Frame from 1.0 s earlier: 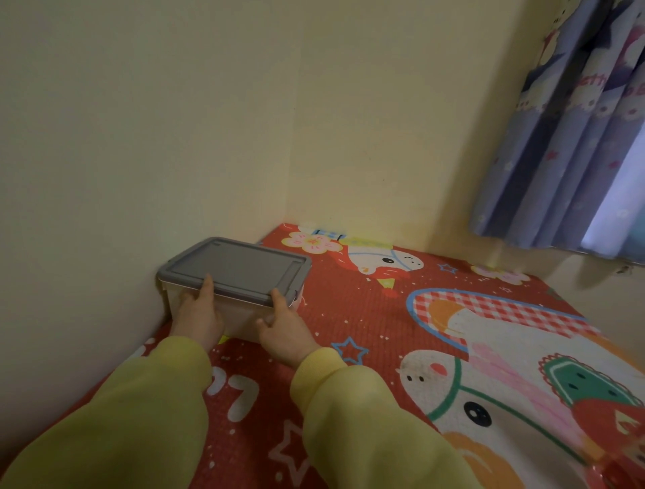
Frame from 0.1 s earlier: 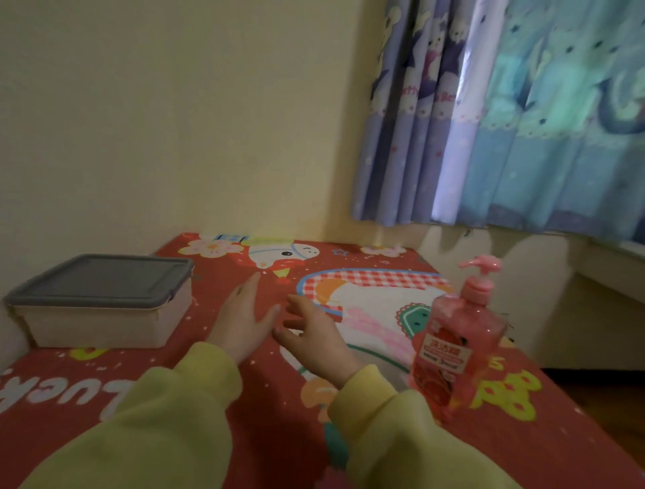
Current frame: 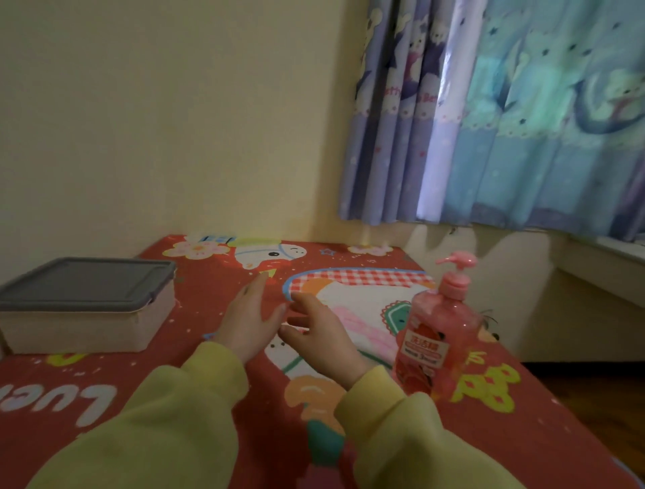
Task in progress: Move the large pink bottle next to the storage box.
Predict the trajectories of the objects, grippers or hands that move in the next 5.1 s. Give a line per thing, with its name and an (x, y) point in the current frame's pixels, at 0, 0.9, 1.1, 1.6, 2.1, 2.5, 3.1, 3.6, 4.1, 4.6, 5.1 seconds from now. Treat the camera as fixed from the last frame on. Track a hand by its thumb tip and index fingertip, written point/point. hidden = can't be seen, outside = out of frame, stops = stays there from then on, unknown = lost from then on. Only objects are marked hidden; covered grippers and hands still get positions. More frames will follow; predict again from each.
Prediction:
large pink pump bottle: (436, 339) (431, 343) (430, 343) (410, 337) (298, 306) (174, 304) (40, 310) (32, 322) (30, 321) outside outside
left hand: (282, 301)/(265, 266) (436, 322)/(424, 306) (433, 331)/(424, 313) (415, 326)/(407, 310) (293, 300)/(281, 285) (156, 299)/(142, 290) (18, 307)/outside (12, 322)/outside (20, 353)/(13, 339) outside outside
right hand: (280, 320)/(289, 286) (465, 321)/(476, 301) (451, 338)/(468, 316) (423, 335)/(436, 304) (300, 305)/(310, 276) (158, 303)/(184, 271) (24, 311)/(50, 281) (13, 324)/(45, 292) (33, 342)/(47, 319) (1, 339)/(27, 314) outside/(9, 322)

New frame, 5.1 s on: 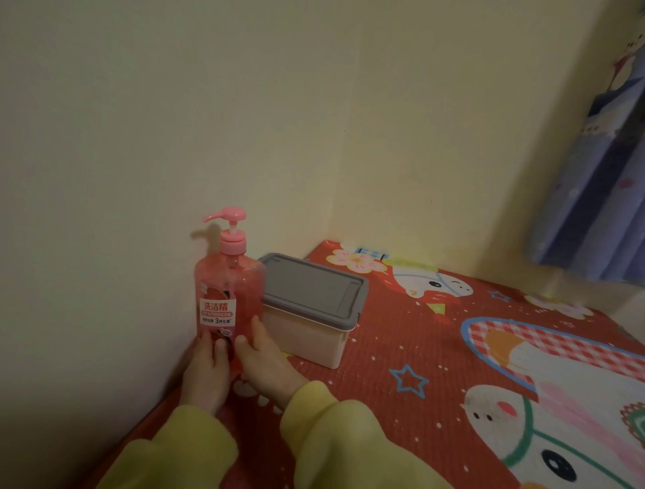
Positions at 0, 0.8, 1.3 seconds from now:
left hand: (222, 339)/(220, 324) (229, 341)/(216, 332) (266, 338)/(243, 298)
right hand: (236, 334)/(247, 310) (241, 341)/(243, 315) (284, 357)/(284, 347)

